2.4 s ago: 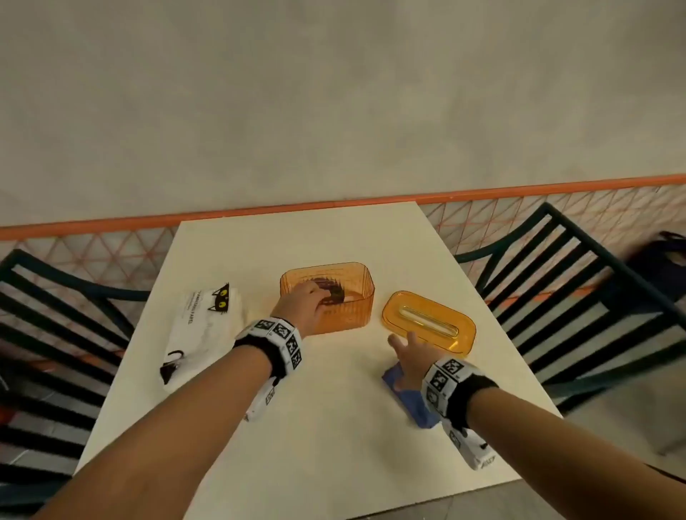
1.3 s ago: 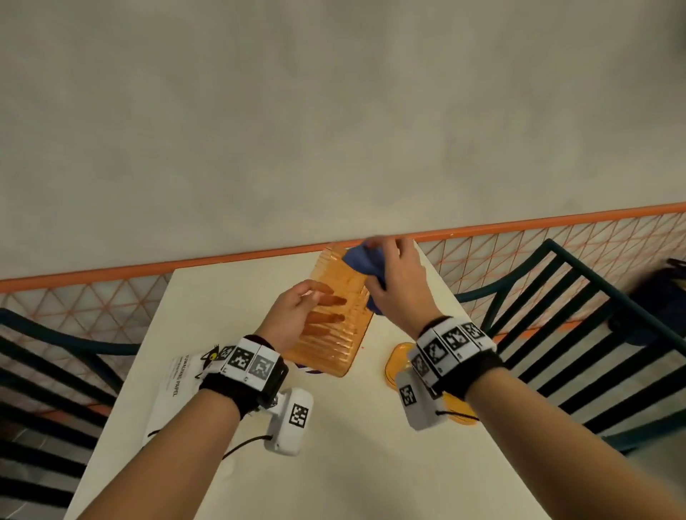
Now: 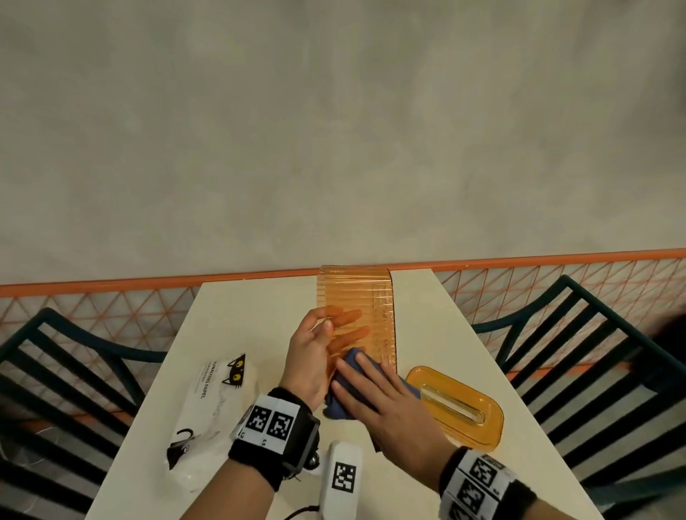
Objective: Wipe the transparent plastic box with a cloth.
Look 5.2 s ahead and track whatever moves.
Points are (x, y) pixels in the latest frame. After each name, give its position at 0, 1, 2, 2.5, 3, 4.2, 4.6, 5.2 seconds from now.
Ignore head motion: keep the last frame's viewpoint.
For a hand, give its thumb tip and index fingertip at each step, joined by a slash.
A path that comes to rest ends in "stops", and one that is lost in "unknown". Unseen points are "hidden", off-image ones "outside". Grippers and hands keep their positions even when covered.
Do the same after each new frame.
orange transparent plastic box: (357, 325) (372, 357) (362, 359) (369, 360) (352, 351) (363, 344) (362, 338) (357, 357)
blue cloth: (359, 388) (391, 315) (374, 310) (378, 316) (348, 345) (354, 349) (342, 335) (369, 341)
left hand: (328, 320)/(345, 314) (345, 342)/(360, 324) (356, 342)/(363, 320) (350, 329)/(368, 319) (320, 319)/(348, 313) (344, 368)/(361, 341) (349, 364)/(364, 343) (319, 327)/(360, 327)
right hand: (372, 437)/(333, 379) (390, 308)/(375, 271) (371, 296)/(345, 272) (376, 302)/(352, 280) (352, 354)/(314, 330) (354, 353)/(317, 331) (352, 341)/(312, 313) (374, 341)/(343, 317)

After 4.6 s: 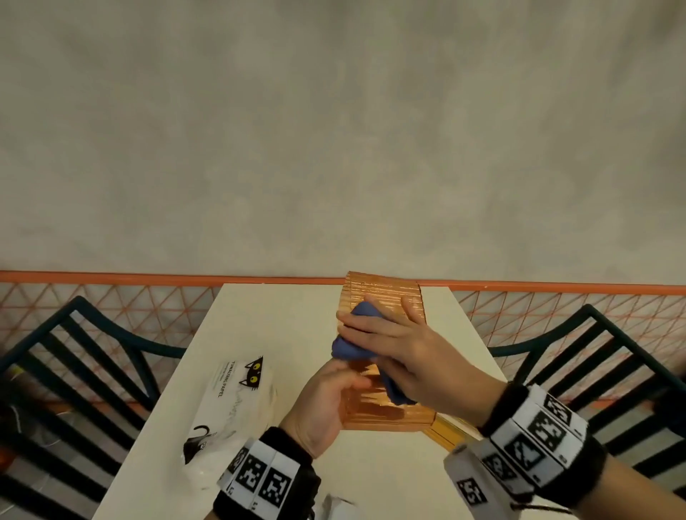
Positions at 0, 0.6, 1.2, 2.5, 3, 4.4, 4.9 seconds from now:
orange transparent plastic box: (386, 352) (378, 369) (390, 377) (363, 355) (367, 367) (356, 384) (356, 384)
blue cloth: (369, 346) (393, 354) (376, 351) (419, 314) (435, 342) (428, 480) (431, 482)
left hand: (371, 376)/(387, 357) (344, 337)/(382, 340) (370, 363)/(385, 351) (349, 386)/(371, 366) (360, 388)/(379, 374) (350, 405)/(362, 405) (363, 404)/(363, 391)
right hand: (375, 353)/(340, 322) (396, 355)/(367, 329) (380, 359)/(355, 331) (407, 295)/(398, 317) (423, 317)/(405, 319) (418, 489)/(409, 455) (414, 483)/(412, 460)

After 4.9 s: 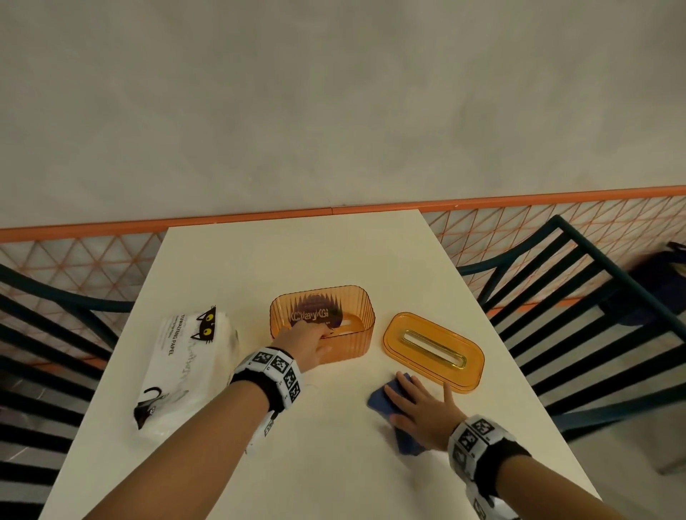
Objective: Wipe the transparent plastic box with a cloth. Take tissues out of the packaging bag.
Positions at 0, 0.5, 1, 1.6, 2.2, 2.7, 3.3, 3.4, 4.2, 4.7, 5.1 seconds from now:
cat-print tissue packaging bag: (185, 370) (193, 366) (193, 371) (159, 385) (160, 381) (166, 376) (153, 383) (99, 374) stops
left hand: (330, 343)/(330, 329) (199, 352)/(187, 336) (161, 377)/(171, 360) (96, 427)/(112, 415) (100, 342)/(98, 354) (88, 342)/(104, 358) (104, 327)/(107, 321) (161, 336)/(161, 331) (196, 359)/(186, 350) (190, 369)/(191, 353) (179, 354)/(182, 343)
right hand: (383, 413)/(383, 387) (262, 355)/(260, 358) (227, 361)/(243, 370) (242, 380)/(250, 388) (240, 366)/(248, 373) (247, 368)/(252, 378) (258, 348)/(266, 358) (273, 339)/(280, 340) (321, 337)/(319, 333) (322, 334)/(320, 332) (314, 329)/(311, 325)

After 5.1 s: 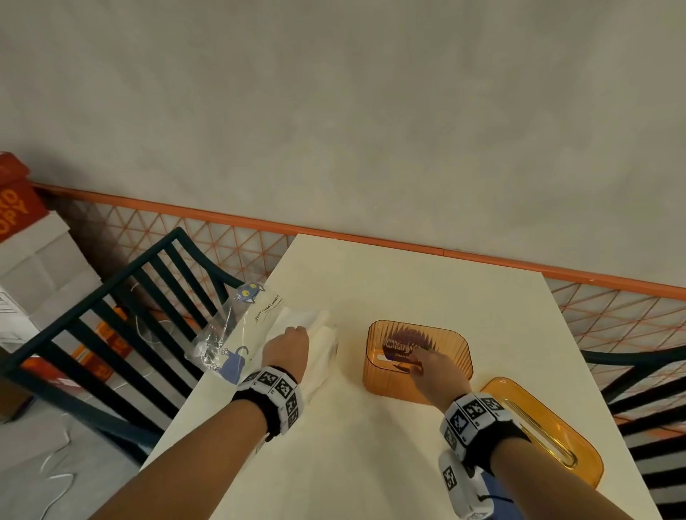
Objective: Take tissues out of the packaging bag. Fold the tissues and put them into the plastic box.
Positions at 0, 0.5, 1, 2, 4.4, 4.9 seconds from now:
stack of white tissues: (298, 343) (358, 304) (370, 293) (422, 326) (411, 362) (413, 361)
left hand: (294, 340)/(297, 332) (332, 310)/(338, 309) (309, 290)/(339, 301) (401, 300)/(403, 303) (399, 350)/(405, 339) (324, 355)/(300, 333)
right hand: (412, 360)/(408, 356) (386, 268)/(360, 300) (407, 285)/(405, 279) (458, 321)/(458, 316) (426, 364)/(418, 349) (456, 363)/(462, 336)

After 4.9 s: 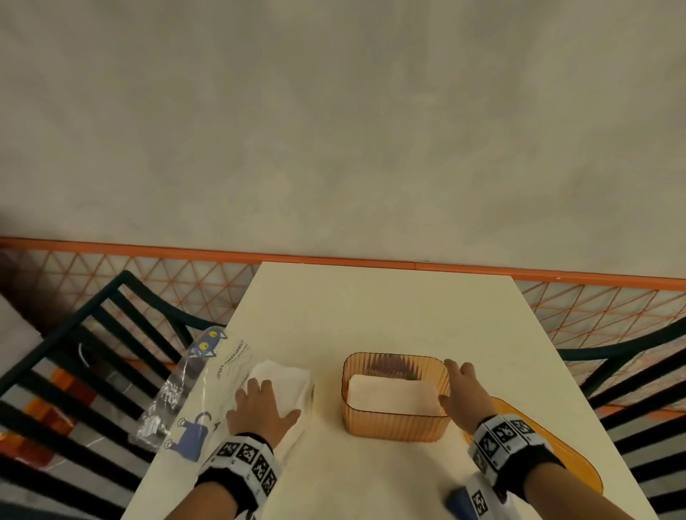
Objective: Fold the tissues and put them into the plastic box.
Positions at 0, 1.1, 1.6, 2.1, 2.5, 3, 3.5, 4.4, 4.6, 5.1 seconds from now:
stack of white tissues: (273, 399) (264, 401) (274, 335) (383, 365) (382, 380) (390, 389) (414, 395) (401, 381) (398, 382) (396, 387)
left hand: (299, 405)/(270, 381) (277, 408)/(276, 391) (263, 349)/(261, 334) (378, 383)/(372, 353) (332, 345)/(359, 353) (376, 359)/(375, 360) (375, 358)/(376, 369) (358, 371)/(348, 347) (351, 373)/(354, 343) (367, 404)/(380, 380)
right hand: (441, 393)/(444, 361) (446, 401)/(448, 363) (420, 355)/(429, 338) (401, 353)/(395, 336) (423, 353)/(417, 340) (423, 339)/(429, 350) (445, 354)/(450, 368) (436, 373)/(446, 353) (433, 375)/(445, 342) (429, 393)/(404, 370)

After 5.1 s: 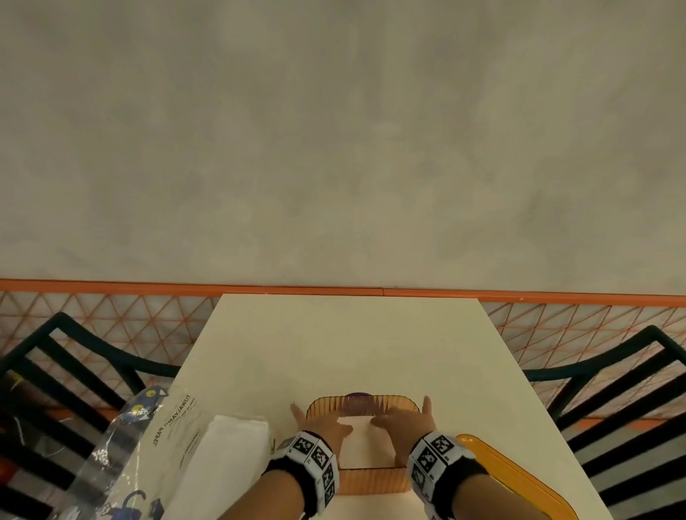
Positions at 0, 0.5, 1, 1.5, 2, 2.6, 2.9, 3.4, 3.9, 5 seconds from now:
stack of white tissues: (362, 442) (361, 444) (362, 473) (362, 473) (362, 473) (362, 473) (362, 473) (362, 473) hidden hidden
stack of white tissues: (222, 467) (222, 467) (225, 463) (222, 465) (220, 464) (315, 404) (349, 424) (351, 429) (349, 453) (365, 461)
left hand: (333, 457)/(348, 426) (339, 456)/(347, 420) (255, 478)/(229, 452) (241, 469)/(231, 459) (227, 465)/(227, 446) (285, 461)/(295, 426) (330, 466)/(320, 402) (296, 404)/(321, 413) (320, 418)/(322, 436) (327, 431)/(329, 428)
right hand: (400, 439)/(374, 413) (396, 448)/(373, 415) (418, 445)/(413, 395) (421, 448)/(412, 397) (419, 451)/(412, 396) (362, 362)/(355, 384) (368, 403)/(363, 379) (384, 402)/(372, 405) (381, 422)/(380, 425) (400, 426)/(398, 415)

